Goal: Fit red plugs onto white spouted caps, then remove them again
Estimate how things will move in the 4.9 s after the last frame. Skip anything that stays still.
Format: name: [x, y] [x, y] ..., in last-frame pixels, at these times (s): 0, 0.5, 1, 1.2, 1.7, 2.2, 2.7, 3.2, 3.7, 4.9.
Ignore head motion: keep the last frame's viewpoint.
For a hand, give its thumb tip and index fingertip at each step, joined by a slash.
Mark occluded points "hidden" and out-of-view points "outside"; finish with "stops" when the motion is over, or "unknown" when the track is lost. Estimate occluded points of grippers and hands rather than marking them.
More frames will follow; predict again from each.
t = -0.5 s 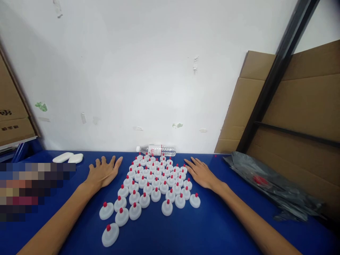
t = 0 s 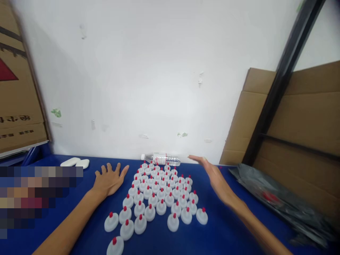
white spouted cap: hidden hidden hidden hidden hidden hidden hidden [171, 212] [178, 210] [174, 206]
white spouted cap: [202, 217] [202, 217] [207, 206] [214, 210] stops
left hand: [127, 168]/[119, 162] [125, 169]/[119, 162] [124, 168]/[118, 163] [123, 161]/[120, 163] [146, 172]/[141, 180] [150, 173]/[142, 184] [152, 177]/[143, 187] [171, 192]/[163, 207] [171, 197]/[168, 210] [159, 184]/[152, 185]
right hand: [203, 161]/[189, 157] [106, 220]/[74, 241] [159, 167]/[136, 195] [159, 174]/[140, 213] [163, 208]/[174, 220] [171, 197]/[179, 209] [170, 199]/[179, 212] [161, 221]/[166, 215] [170, 212]/[177, 220] [173, 207]/[169, 202]

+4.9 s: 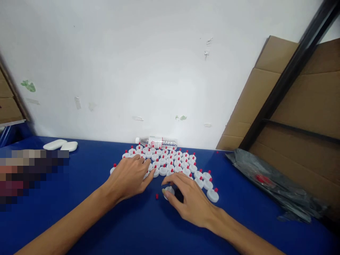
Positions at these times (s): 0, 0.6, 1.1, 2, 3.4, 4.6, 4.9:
white spouted cap: hidden [173, 182] [174, 182] [188, 168] [178, 193] stops
white spouted cap: hidden hidden hidden hidden hidden [180, 183] [174, 213]
small red plug: hidden hidden hidden hidden hidden [157, 185] [153, 205]
left hand: [153, 169]/[146, 171] [169, 179]/[163, 182] [170, 175]/[165, 190] [164, 165]/[153, 182] [128, 168]/[124, 175] [159, 190]/[157, 192] [156, 173]/[158, 174]
right hand: [167, 193]/[163, 188] [164, 198]/[165, 171] [169, 187]/[167, 177] [182, 172]/[181, 167] [181, 177]/[185, 188] [176, 191]/[178, 189] [170, 218]/[173, 213]

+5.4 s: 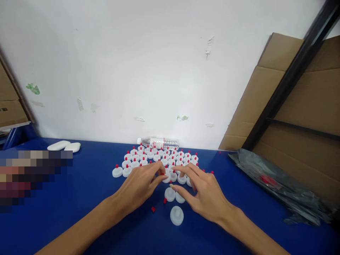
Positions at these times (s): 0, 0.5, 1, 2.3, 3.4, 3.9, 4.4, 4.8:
white spouted cap: [167, 175] [178, 188] [190, 174] [194, 203] stops
white spouted cap: hidden hidden hidden [189, 176] [177, 183] [175, 175] [190, 174] [190, 183]
left hand: [166, 176]/[163, 177] [172, 181]/[171, 189] [162, 181]/[156, 185] [162, 176]/[159, 183] [174, 183]/[170, 184] [171, 169]/[164, 185] [161, 177]/[158, 183] [161, 183]/[162, 183]
right hand: [175, 186]/[172, 170] [174, 193]/[173, 180] [188, 174]/[189, 172] [189, 172]/[193, 174] [174, 192]/[174, 180] [181, 179]/[177, 172] [189, 173]/[192, 173] [192, 172]/[193, 175]

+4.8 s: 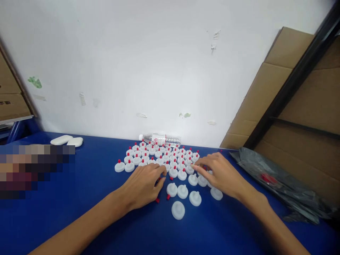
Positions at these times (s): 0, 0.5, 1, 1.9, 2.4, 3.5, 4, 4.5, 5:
white spouted cap: [202, 181] [203, 180] [194, 164] [184, 176] [209, 152] [203, 189] [201, 191] stops
white spouted cap: [216, 193] [216, 193] [216, 193] [216, 193] [216, 193] [216, 193] [217, 192] [221, 186] [184, 195]
small red plug: hidden [205, 175] [202, 162] [176, 175] [160, 182] stops
small red plug: hidden hidden hidden hidden [220, 188] hidden [220, 187] [226, 182] [204, 187]
left hand: [163, 178]/[164, 179] [166, 175]/[163, 182] [164, 168]/[164, 174] [178, 175]/[172, 188] [157, 156]/[153, 166] [157, 172]/[157, 177] [158, 174]/[155, 181] [160, 171]/[155, 180] [178, 190]/[173, 194]
right hand: [194, 169]/[195, 172] [202, 184]/[200, 178] [194, 167]/[191, 158] [181, 186]/[177, 168] [209, 155]/[206, 147] [203, 186]/[202, 188] [219, 195]/[217, 189] [219, 188]/[218, 184] [182, 202]/[177, 193]

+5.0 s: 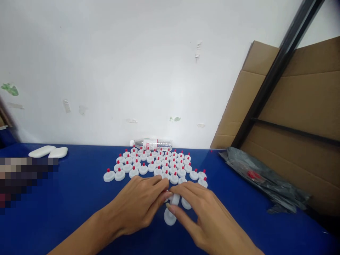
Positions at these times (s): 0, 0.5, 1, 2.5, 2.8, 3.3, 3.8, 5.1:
white spouted cap: [174, 200] [184, 191] [216, 197] hidden [212, 206] stops
white spouted cap: [202, 183] [202, 183] [202, 183] [176, 204] [211, 174] [208, 193] [202, 192] [202, 192]
white spouted cap: [202, 175] [202, 175] [202, 175] [202, 175] [202, 175] [202, 175] [204, 176] [226, 166]
small red plug: [196, 189] [174, 196] [149, 203] stops
small red plug: [204, 171] [204, 171] [204, 171] [204, 171] [204, 171] [204, 171] [206, 171] [151, 184]
left hand: [169, 195]/[165, 200] [168, 176]/[158, 198] [148, 177]/[144, 185] [175, 194]/[173, 210] [156, 166]/[145, 182] [150, 174]/[152, 176] [152, 179]/[148, 184] [147, 163]/[139, 175]
right hand: [173, 207]/[168, 199] [190, 195]/[178, 182] [213, 198]/[213, 196] [177, 214]/[176, 206] [209, 181]/[207, 179] [210, 184]/[203, 183] [207, 181]/[202, 174] [222, 170]/[217, 165]

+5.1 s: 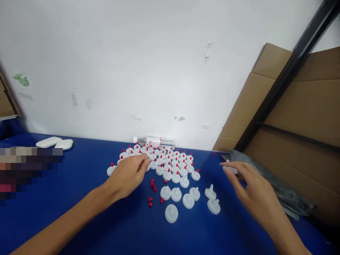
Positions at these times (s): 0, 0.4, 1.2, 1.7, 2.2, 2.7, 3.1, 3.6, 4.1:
white spouted cap: [230, 169] [214, 183] [212, 182] [212, 182] [212, 182] [212, 182] [212, 182] hidden hidden
white spouted cap: [196, 176] [196, 176] [196, 176] [196, 176] [198, 172] [177, 192] [200, 174] [197, 180] [197, 183]
small red plug: [198, 171] [198, 171] [198, 171] [198, 171] [199, 167] [171, 187] [165, 186] [159, 185] [154, 184]
left hand: [150, 160]/[142, 171] [152, 170]/[147, 178] [152, 174]/[150, 180] [152, 176]/[151, 181] [155, 171]/[153, 179] [173, 194]/[168, 192] [163, 169]/[151, 188] [152, 180]/[151, 183] [152, 171]/[151, 178]
right hand: [225, 171]/[221, 167] [216, 183]/[213, 180] [212, 181]/[222, 199] [208, 176]/[204, 178] [201, 183]/[195, 170] [177, 201]/[178, 201] [198, 181]/[194, 183] [203, 179]/[197, 172] [204, 179]/[198, 176]

